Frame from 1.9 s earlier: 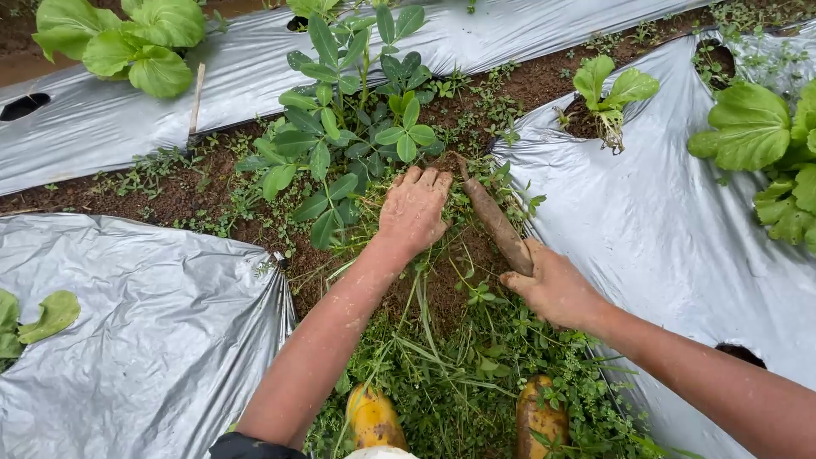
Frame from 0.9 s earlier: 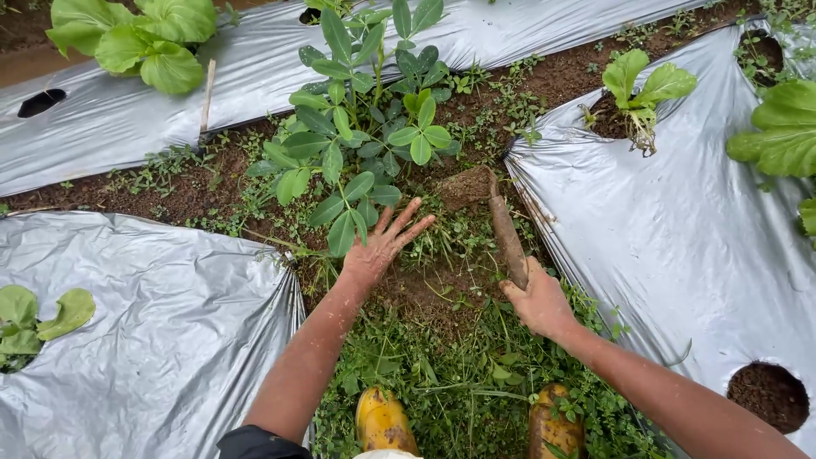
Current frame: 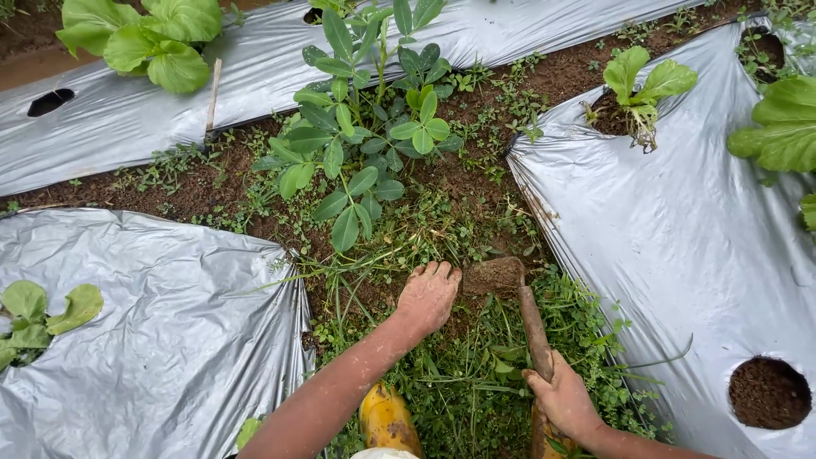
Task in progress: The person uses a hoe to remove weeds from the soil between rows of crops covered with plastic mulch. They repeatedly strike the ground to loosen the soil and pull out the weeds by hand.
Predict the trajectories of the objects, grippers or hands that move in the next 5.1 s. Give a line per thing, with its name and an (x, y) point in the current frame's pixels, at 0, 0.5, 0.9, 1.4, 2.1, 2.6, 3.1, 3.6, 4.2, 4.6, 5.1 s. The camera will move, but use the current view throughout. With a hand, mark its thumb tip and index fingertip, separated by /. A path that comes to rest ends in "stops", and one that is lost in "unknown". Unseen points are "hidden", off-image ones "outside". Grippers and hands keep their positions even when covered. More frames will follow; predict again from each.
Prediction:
small hand hoe with wooden handle: (529, 310) (503, 273) (518, 277) (547, 332) (662, 332) (646, 328) (580, 319) (590, 314) (590, 318) (602, 347) (608, 373)
left hand: (446, 293)/(455, 272) (423, 302)/(441, 282) (409, 323)/(426, 303) (433, 340)/(440, 316) (578, 326)/(553, 265) (540, 325)/(544, 324) (548, 338)/(543, 329) (555, 308)/(534, 295) (542, 311)/(538, 311) (522, 330)/(534, 325) (495, 351)/(517, 351)
right hand: (525, 371)/(530, 359) (500, 320)/(505, 321) (516, 341)/(527, 342) (559, 395)/(574, 393) (638, 404)/(654, 401) (626, 398)/(639, 404) (611, 385)/(622, 353) (609, 381)/(629, 357) (623, 387)/(632, 357) (621, 417)/(634, 407) outside/(627, 447)

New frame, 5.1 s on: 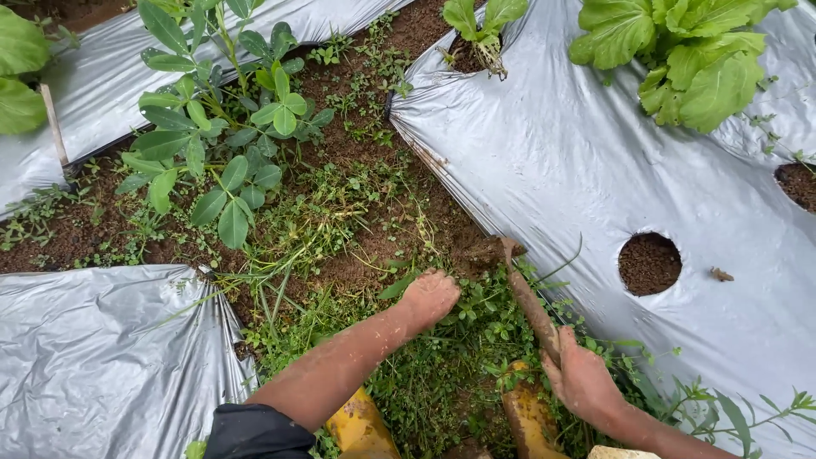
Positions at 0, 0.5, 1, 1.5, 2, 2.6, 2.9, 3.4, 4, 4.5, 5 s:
small hand hoe with wooden handle: (523, 291) (511, 288) (511, 300) (503, 298) (487, 242) (495, 265) (482, 250) (492, 269) (492, 303) (483, 267) (478, 250)
left hand: (428, 304)/(448, 298) (405, 310)/(420, 305) (418, 331)/(429, 320) (430, 321)/(430, 312) (427, 323)/(425, 321) (428, 328)/(422, 325) (428, 328)/(424, 324) (429, 328)/(427, 321) (429, 311)/(446, 290) (420, 310)/(430, 300) (416, 313)/(431, 298)
right hand: (549, 365)/(552, 350) (537, 355)/(547, 335) (540, 368)/(549, 338) (531, 364)/(540, 335) (508, 302)/(521, 286) (513, 325)/(527, 303) (495, 307)/(511, 291) (502, 332)/(519, 302) (506, 366)/(516, 348) (495, 333)/(510, 312) (488, 318)/(499, 304)

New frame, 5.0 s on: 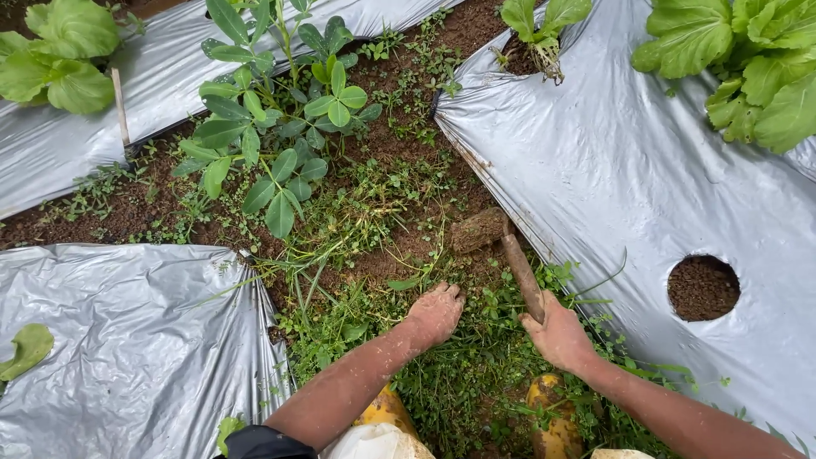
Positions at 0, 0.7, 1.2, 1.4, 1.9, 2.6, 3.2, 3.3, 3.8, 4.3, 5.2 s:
small hand hoe with wooden handle: (515, 255) (515, 249) (505, 269) (511, 251) (508, 267) (507, 274) (514, 292) (525, 275) (519, 330) (518, 317) (519, 270)
broad-leaved weed sprig: (405, 283) (405, 283) (405, 283) (405, 283) (405, 283) (405, 283) (405, 283) (405, 283) (405, 283) (405, 283) (437, 223)
left hand: (445, 313)/(461, 299) (446, 314)/(462, 300) (447, 318)/(462, 304) (451, 316)/(463, 304) (442, 313)/(456, 275) (451, 310)/(454, 304) (440, 324)/(454, 316) (443, 321)/(455, 316) (444, 331)/(453, 330) (430, 323)/(441, 323) (427, 274)/(459, 238)
right hand: (521, 325)/(532, 311) (519, 316)/(535, 302) (519, 327)/(528, 324) (521, 313)/(531, 307) (520, 332)/(529, 319) (526, 333)/(538, 319) (535, 353)/(541, 341) (535, 340)/(547, 336) (533, 397)/(550, 358) (529, 382)/(533, 365) (520, 334)/(540, 310)

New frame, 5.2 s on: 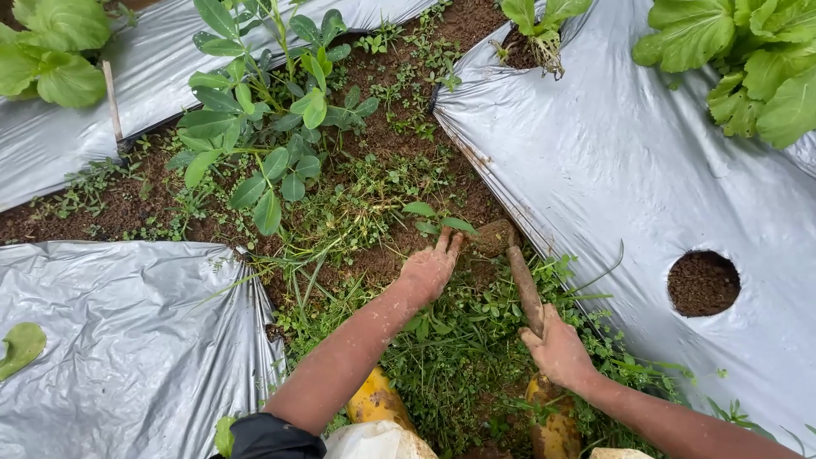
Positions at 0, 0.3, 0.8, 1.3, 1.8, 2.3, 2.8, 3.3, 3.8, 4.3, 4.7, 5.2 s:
small hand hoe with wooden handle: (519, 268) (511, 236) (501, 233) (500, 241) (503, 239) (504, 290) (504, 325) (517, 256) (508, 258) (503, 274) (498, 279) (504, 256)
broad-leaved weed sprig: (439, 221) (405, 259) (407, 259) (406, 258) (409, 272) (411, 294) (441, 275) (421, 290) (410, 296) stops
left hand: (427, 272)/(459, 236) (424, 283)/(428, 277) (428, 281)/(429, 283) (428, 280)/(430, 283) (429, 296)/(434, 296) (432, 321)/(440, 309) (435, 329)/(458, 296) (432, 345)/(448, 321) (438, 338)/(446, 320) (439, 339)/(446, 321) (437, 336)/(445, 321) (439, 343)/(446, 320)
right hand: (520, 332)/(540, 308) (508, 298)/(531, 285) (495, 297)/(513, 289) (506, 306)/(516, 297) (502, 305)/(513, 301) (514, 353)/(518, 336) (520, 393)/(526, 365) (521, 326)/(536, 318) (516, 325)/(526, 312) (516, 341)/(528, 321) (514, 341)/(525, 336) (515, 320)/(522, 318)

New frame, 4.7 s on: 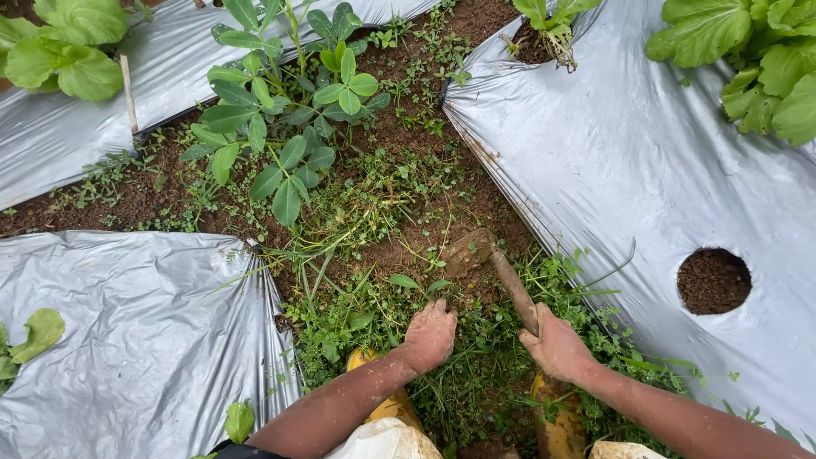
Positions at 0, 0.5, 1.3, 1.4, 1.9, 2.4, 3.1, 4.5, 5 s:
small hand hoe with wooden handle: (506, 274) (513, 251) (506, 241) (496, 265) (506, 290) (497, 272) (509, 319) (527, 328) (530, 341)
left hand: (444, 331)/(453, 316) (446, 337)/(454, 315) (447, 332)/(454, 315) (446, 332)/(454, 315) (448, 327)/(447, 313) (458, 340)/(451, 318) (454, 335)/(463, 297) (455, 348)/(458, 334) (463, 344)/(457, 330)
right hand: (522, 336)/(533, 332) (523, 315)/(531, 313) (511, 306)/(522, 290) (516, 322)/(522, 315) (531, 352)/(533, 340) (509, 335)/(518, 316) (531, 385)/(545, 341) (561, 403)/(573, 357) (556, 404)/(570, 363)

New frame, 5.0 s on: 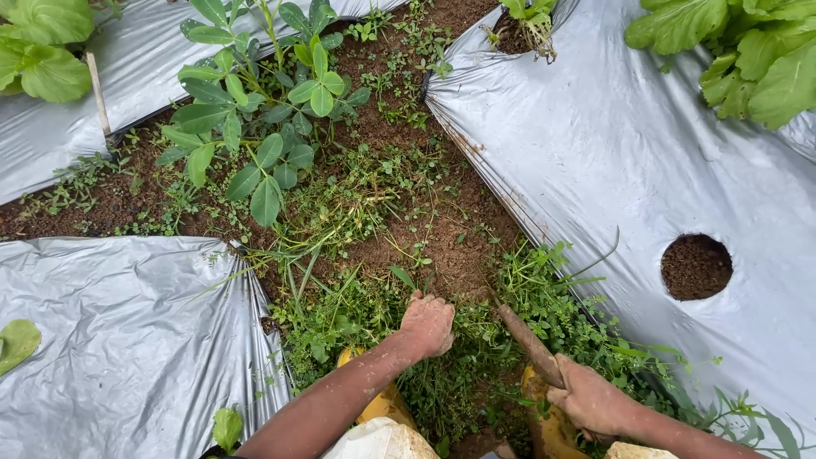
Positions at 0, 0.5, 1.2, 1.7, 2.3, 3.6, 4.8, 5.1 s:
small hand hoe with wooden handle: (519, 331) (514, 326) (467, 268) (459, 263) (441, 238) (452, 234) (465, 320) (461, 249)
left hand: (452, 337)/(447, 323) (443, 341)/(435, 329) (386, 356)/(392, 336) (390, 361)/(394, 346) (399, 373)/(402, 342) (395, 341)/(401, 322) (400, 357)/(415, 350) (402, 359)/(413, 349)
right hand: (546, 392)/(559, 351) (551, 394)/(556, 350) (490, 328)/(498, 322) (487, 322)/(494, 316) (457, 299)/(468, 294) (458, 298)/(475, 292) (488, 383)/(501, 338) (469, 313)/(480, 304)

